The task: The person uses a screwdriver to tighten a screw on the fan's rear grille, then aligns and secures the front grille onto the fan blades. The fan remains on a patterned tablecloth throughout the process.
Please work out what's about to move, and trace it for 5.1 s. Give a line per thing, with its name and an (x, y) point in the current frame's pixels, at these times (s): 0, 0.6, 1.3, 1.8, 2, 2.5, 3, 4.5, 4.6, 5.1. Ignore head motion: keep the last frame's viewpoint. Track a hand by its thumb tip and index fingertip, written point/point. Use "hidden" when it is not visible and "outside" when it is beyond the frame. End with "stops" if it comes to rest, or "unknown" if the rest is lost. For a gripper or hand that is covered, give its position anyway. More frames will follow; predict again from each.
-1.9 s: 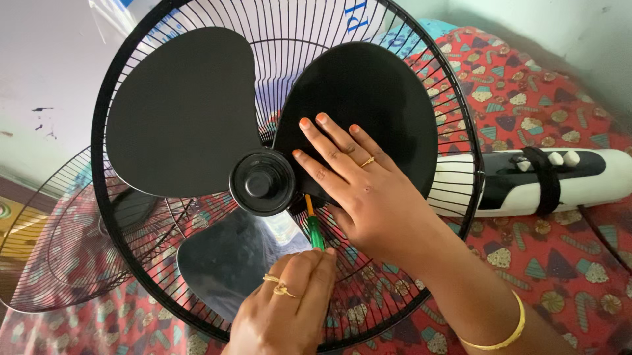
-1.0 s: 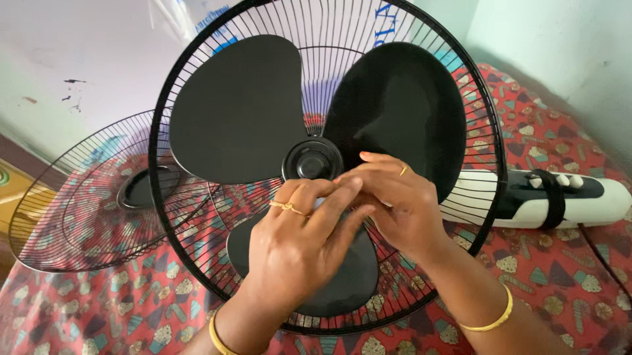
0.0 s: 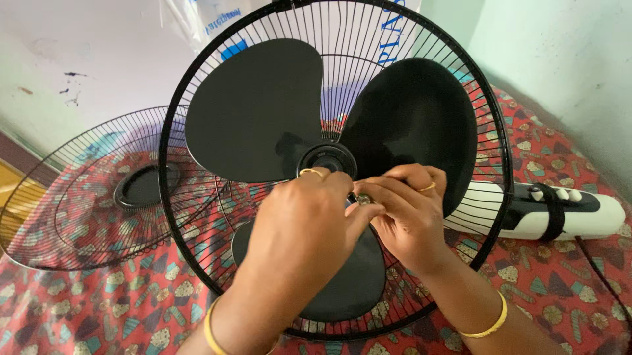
green and orange screwdriver: (361, 199) (382, 205) (385, 208) (391, 201) (345, 166) (209, 129) (246, 191) (286, 191) (285, 191) (113, 173)
left hand: (373, 209)/(342, 200) (360, 210)/(367, 191) (365, 215)/(356, 214) (372, 209)/(373, 191) (316, 194)/(305, 178) (194, 136)/(178, 128) (251, 187)/(236, 172) (274, 193)/(281, 160) (270, 189)/(278, 171) (13, 163)/(2, 149)
right hand: (353, 203)/(359, 189) (363, 200)/(363, 194) (363, 202)/(364, 195) (375, 187)/(376, 153) (359, 226)/(380, 137) (420, 146)/(484, 77) (435, 146)/(474, 98) (429, 143)/(473, 98) (432, 146)/(474, 98) (375, 183)/(403, 118)

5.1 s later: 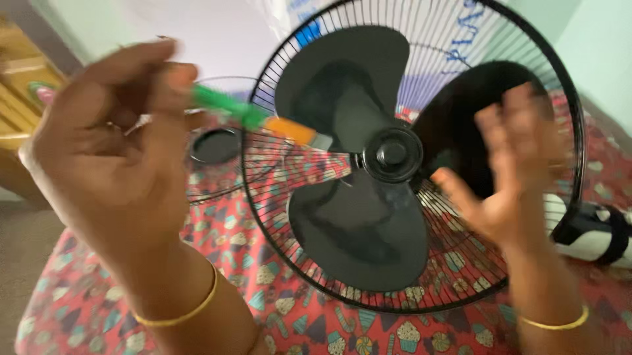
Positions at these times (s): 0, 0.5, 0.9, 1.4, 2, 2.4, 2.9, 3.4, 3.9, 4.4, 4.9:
green and orange screwdriver: (242, 113) (211, 222) (237, 216) (237, 254) hidden hidden hidden hidden hidden hidden hidden
black-bladed fan with white stand: (392, 154) (385, 159) (384, 154) (378, 166) (378, 163) (379, 157) (375, 171) (363, 176) (371, 180) (371, 168) (366, 162)
black plastic grille rim ring: (244, 158) (244, 158) (244, 158) (244, 158) (316, 17) (239, 117) (253, 55) (230, 109) (239, 112) (248, 103) (245, 102)
left hand: (182, 90)/(173, 78) (213, 188)/(220, 185) (227, 185)/(229, 182) (232, 228)/(229, 221) (333, 8)/(319, 1) outside outside (511, 40)/(482, 34) (507, 59)/(492, 64) (563, 147)/(549, 138) (596, 209)/(571, 189)
right hand: (438, 172)/(487, 112) (399, 200)/(405, 151) (406, 203)/(414, 193) (457, 172)/(468, 161) (610, 177)/(567, 188) (585, 151)/(560, 169) (589, 157)/(526, 185) (543, 164)/(502, 172) (526, 159)/(493, 171) (528, 160)/(495, 165) (524, 158)/(502, 160)

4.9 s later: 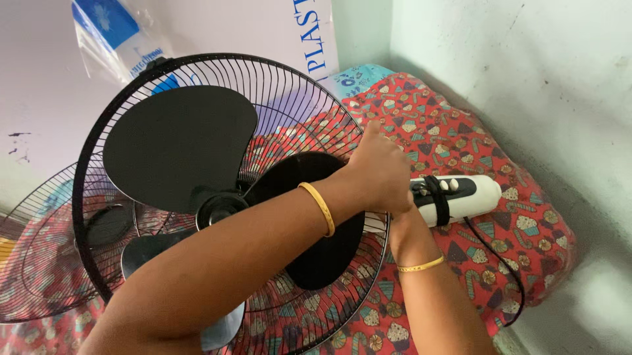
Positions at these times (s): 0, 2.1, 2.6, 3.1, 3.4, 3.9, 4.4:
black-bladed fan with white stand: (222, 212) (229, 213) (237, 210) (230, 213) (235, 199) (183, 204) (215, 194)
black plastic grille rim ring: (78, 197) (93, 282) (101, 271) (99, 279) (104, 278) (38, 268) (66, 261)
left hand: (399, 197)/(385, 183) (140, 339)/(125, 332) (151, 330)/(145, 311) outside/(186, 352) outside (208, 353)/(178, 354) outside/(159, 353)

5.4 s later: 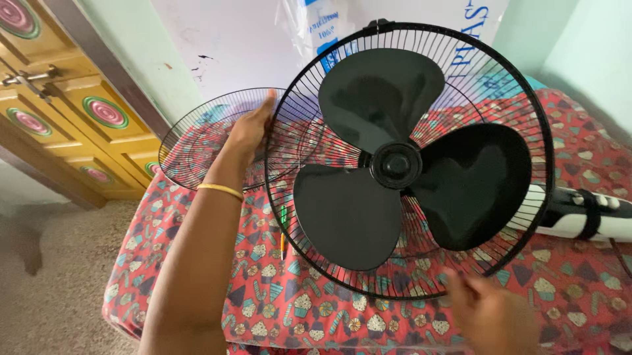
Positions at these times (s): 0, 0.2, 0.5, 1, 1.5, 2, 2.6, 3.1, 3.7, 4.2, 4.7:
black-bladed fan with white stand: (396, 165) (395, 161) (401, 160) (400, 158) (388, 154) (396, 165) (393, 163) (390, 164) (389, 166) (386, 167) (384, 169)
black plastic grille rim ring: (267, 163) (267, 160) (271, 163) (274, 163) (272, 151) (272, 154) (272, 153) (270, 155) (275, 148) (371, 26) (376, 20)
left hand: (272, 102)/(278, 125) (290, 127)/(288, 125) (289, 135)/(279, 129) (214, 91)/(241, 111) (276, 114)/(276, 120) (296, 131)/(281, 125) (288, 121)/(272, 108) (289, 120)/(271, 107) (286, 97)/(277, 109) (358, 49)/(344, 30) (350, 50)/(349, 28)
right hand: (434, 282)/(454, 297) (327, 235)/(339, 206) (286, 176)/(306, 121) (288, 179)/(307, 129) (287, 186)/(313, 144) (293, 179)/(316, 140) (301, 176)/(317, 147) (301, 176)/(317, 151) (300, 175)/(316, 152) (302, 178)/(316, 162) (306, 178)/(317, 163)

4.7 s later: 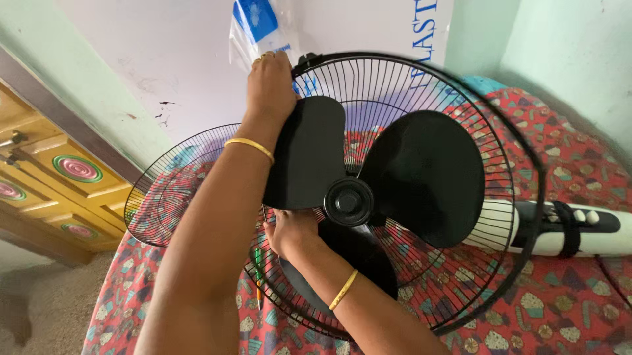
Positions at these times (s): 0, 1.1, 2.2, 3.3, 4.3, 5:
black-bladed fan with white stand: (348, 202) (362, 195) (341, 204) stops
black plastic grille rim ring: (308, 62) (257, 299) (180, 239) (355, 161) outside outside
left hand: (291, 92)/(285, 71) (260, 306)/(248, 300) (171, 264)/(163, 259) outside outside outside
right hand: (267, 225)/(278, 205) (262, 231)/(265, 200) (485, 297)/(503, 288) (550, 262)/(540, 248) outside outside

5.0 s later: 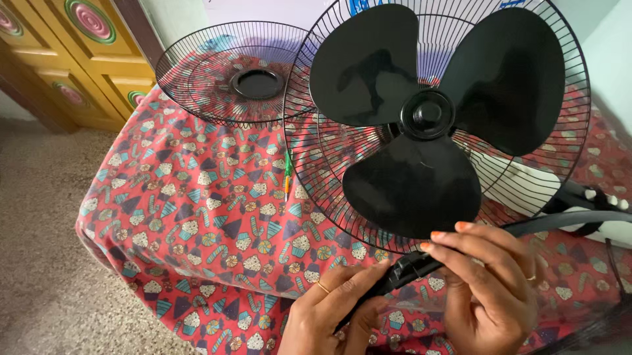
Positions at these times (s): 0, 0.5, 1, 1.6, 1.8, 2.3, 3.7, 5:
green and orange screwdriver: (287, 172) (287, 172) (287, 172) (256, 167) (287, 160) outside (494, 156) (495, 159)
black plastic grille rim ring: (407, 268) (392, 261) (426, 267) (456, 258) (497, 235) outside (607, 101) (619, 99)
left hand: (383, 303)/(382, 266) (374, 285)/(370, 257) (299, 213)/(299, 219) (261, 162)/(259, 172) (272, 172)/(268, 165) (532, 182)/(521, 145) (440, 159)/(407, 162) (454, 168)/(401, 197)
right hand: (439, 249)/(429, 239) (422, 255)/(408, 240) (452, 254)/(435, 234) (477, 238)/(468, 230) (516, 215)/(515, 205) outside (607, 65)/(611, 60) (617, 69)/(619, 60)

